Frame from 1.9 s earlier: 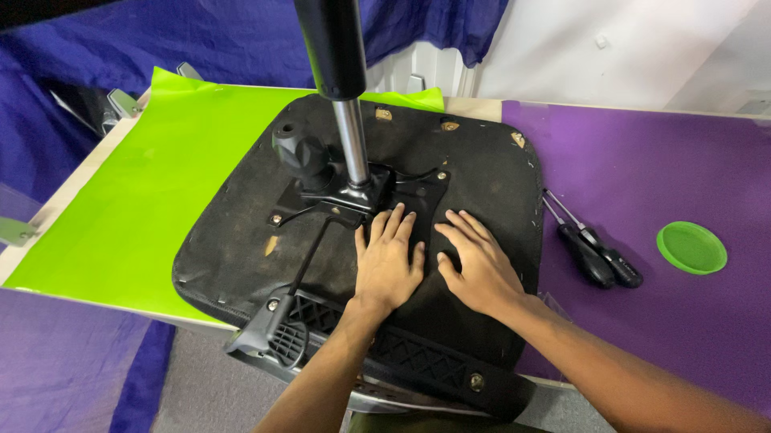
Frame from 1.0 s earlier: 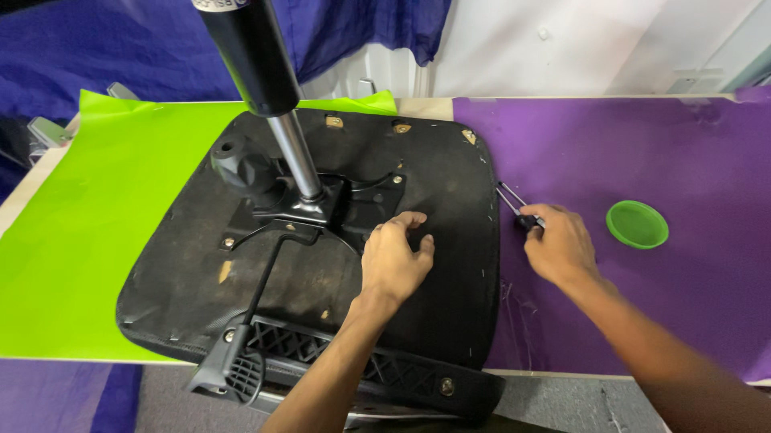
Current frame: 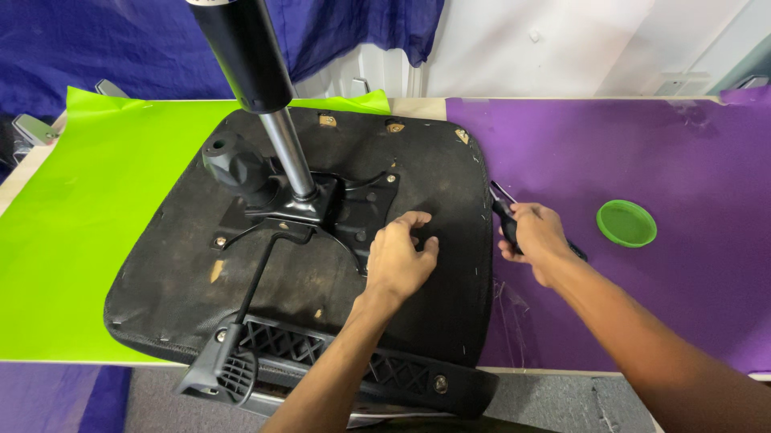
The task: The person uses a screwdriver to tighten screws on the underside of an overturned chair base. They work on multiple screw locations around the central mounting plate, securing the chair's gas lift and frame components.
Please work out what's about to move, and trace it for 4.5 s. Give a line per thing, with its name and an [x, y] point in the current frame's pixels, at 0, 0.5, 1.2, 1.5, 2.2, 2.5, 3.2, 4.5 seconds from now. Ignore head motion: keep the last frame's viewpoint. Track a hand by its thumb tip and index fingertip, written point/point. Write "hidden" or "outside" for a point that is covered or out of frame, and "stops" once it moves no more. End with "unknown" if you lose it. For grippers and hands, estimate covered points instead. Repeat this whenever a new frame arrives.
screwdriver with thick black textured handle: [508, 225] [456, 188] [381, 172] [339, 189] [321, 186] [317, 187] [330, 191] [329, 194]
left hand: [433, 241]/[424, 218] [434, 245]/[424, 214] [383, 229]/[377, 230] [330, 248]/[346, 215] [319, 230]/[324, 216] [316, 220]/[327, 211] [355, 233]/[351, 233] [355, 233]/[359, 223]
right hand: [521, 214]/[511, 211] [458, 205]/[463, 179] [372, 176]/[383, 154] [339, 191]/[346, 168] [328, 186]/[334, 165] [327, 184]/[333, 160] [328, 193]/[334, 171] [323, 206]/[326, 164]

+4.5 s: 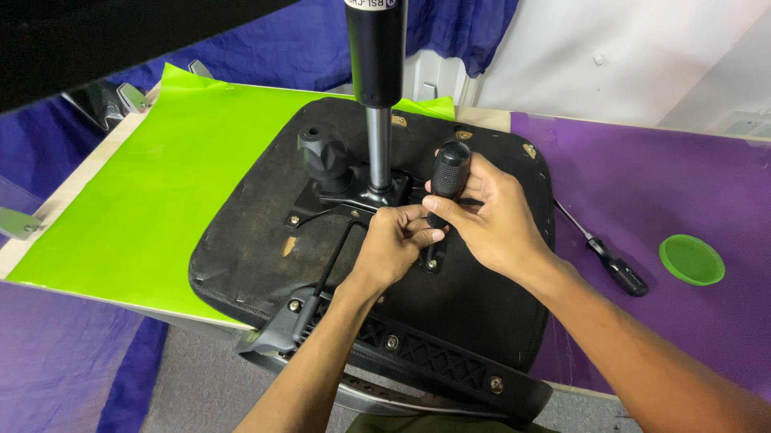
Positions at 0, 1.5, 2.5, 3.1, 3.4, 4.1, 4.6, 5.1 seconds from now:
screwdriver with thick black textured handle: [445, 192] [450, 197] [441, 195] [434, 194] [438, 194] [452, 197] [462, 198] [460, 193]
left hand: [442, 234]/[447, 225] [447, 238]/[442, 231] [449, 233]/[454, 220] [437, 229]/[437, 227] [451, 233]/[450, 225] [457, 233]/[458, 223] [458, 232]/[452, 241] [457, 229]/[446, 238]
right hand: [428, 203]/[435, 163] [424, 207]/[441, 177] [415, 206]/[407, 192] [410, 202]/[424, 175] [426, 208]/[418, 176] [429, 205]/[430, 187] [430, 177]/[444, 192] [431, 187]/[446, 172]

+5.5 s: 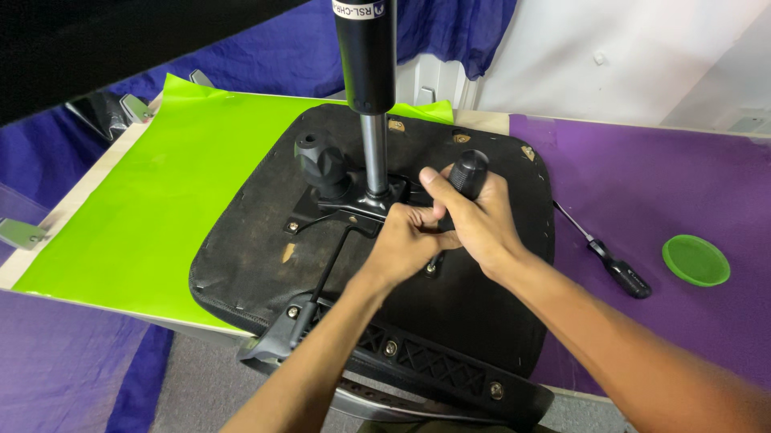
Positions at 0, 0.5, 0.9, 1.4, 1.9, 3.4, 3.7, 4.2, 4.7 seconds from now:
screwdriver with thick black textured handle: [459, 196] [448, 195] [447, 197] [455, 199] [447, 189] [442, 177] [445, 174] [430, 189] [419, 206]
left hand: [457, 237]/[452, 239] [444, 232]/[437, 240] [456, 234]/[448, 236] [450, 232]/[449, 226] [459, 215]/[456, 208] [456, 215]/[448, 200] [446, 217]/[438, 205] [444, 234]/[446, 228] [436, 240]/[440, 220]
right hand: [429, 177]/[437, 195] [413, 197]/[438, 184] [412, 194]/[429, 195] [415, 180]/[437, 190] [415, 196]/[445, 159] [404, 220]/[457, 145] [403, 202]/[480, 144] [402, 184]/[410, 196] [398, 219]/[413, 203]

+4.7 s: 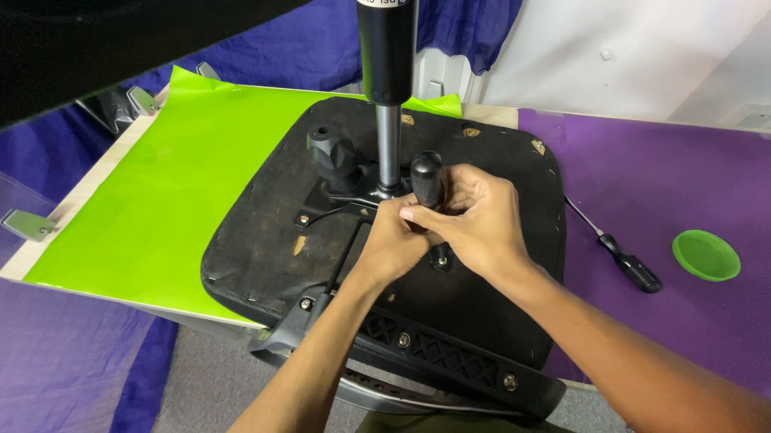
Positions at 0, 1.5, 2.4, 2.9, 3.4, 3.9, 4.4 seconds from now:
screwdriver with thick black textured handle: [429, 198] [445, 189] [450, 190] [460, 186] [464, 181] [456, 182] [450, 182]
left hand: [445, 233]/[450, 213] [465, 217]/[460, 215] [459, 227]/[460, 222] [465, 219]/[469, 218] [462, 215]/[462, 218] [466, 219]/[466, 213] [462, 224]/[452, 226]
right hand: [409, 212]/[424, 195] [425, 205]/[425, 181] [442, 202]/[432, 179] [438, 194]/[441, 167] [438, 186]/[456, 156] [437, 191]/[438, 166] [428, 190]/[431, 172]

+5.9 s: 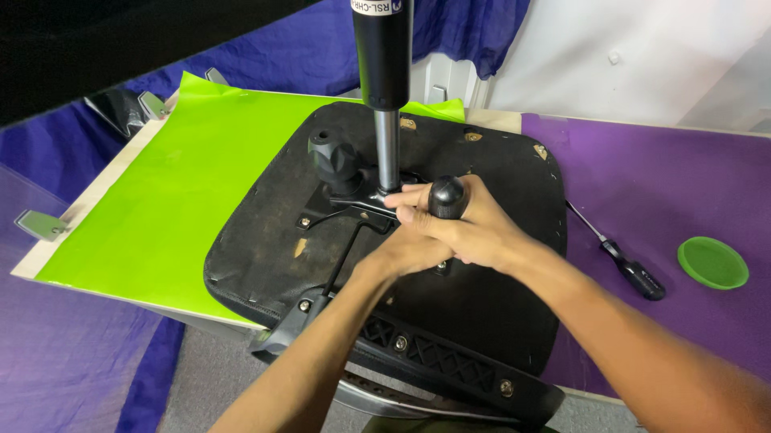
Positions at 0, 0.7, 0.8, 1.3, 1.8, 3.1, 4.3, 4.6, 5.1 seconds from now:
screwdriver with thick black textured handle: [446, 210] [446, 209] [446, 208] [449, 196] [452, 193] [460, 190] [451, 194] [447, 199] [451, 193]
left hand: [464, 243]/[467, 237] [465, 233]/[469, 223] [469, 240]/[474, 235] [461, 237]/[459, 219] [465, 203]/[449, 172] [471, 230]/[464, 227] [456, 229]/[448, 230] [462, 237]/[446, 245] [461, 227]/[463, 222]
right hand: [407, 216]/[397, 206] [410, 218]/[404, 220] [411, 219]/[404, 227] [426, 210]/[426, 175] [450, 215]/[445, 200] [431, 200]/[469, 193] [430, 217]/[444, 212] [436, 226]/[439, 212] [438, 210]/[434, 191]

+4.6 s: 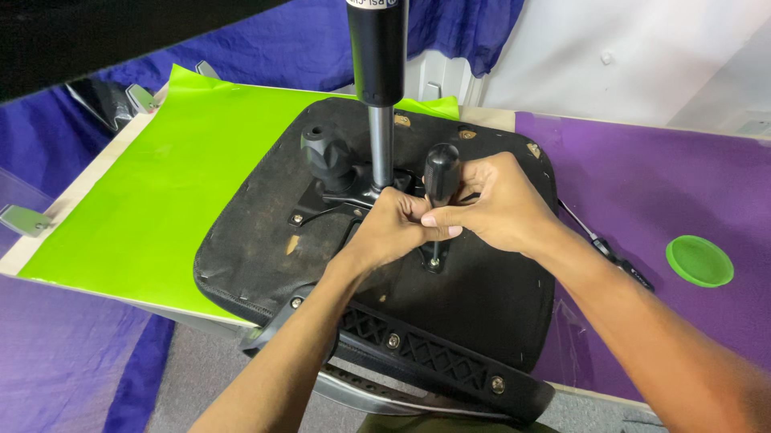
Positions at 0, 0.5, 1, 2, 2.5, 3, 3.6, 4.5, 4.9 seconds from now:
screwdriver with thick black textured handle: [438, 194] [443, 187] [448, 187] [451, 183] [467, 190] [463, 192] [454, 189] [461, 187] [452, 181]
left hand: [454, 231]/[438, 239] [452, 222]/[455, 217] [447, 225]/[443, 229] [455, 221]/[458, 218] [466, 229]/[469, 223] [469, 229]/[473, 222] [459, 227]/[463, 223] [464, 224]/[469, 220] [463, 216]/[466, 213]
right hand: [427, 220]/[431, 206] [429, 204]/[426, 186] [426, 203]/[436, 191] [440, 199]/[430, 176] [446, 209]/[434, 188] [441, 210]/[443, 185] [439, 208]/[440, 186] [444, 209]/[432, 182] [437, 199]/[437, 178]

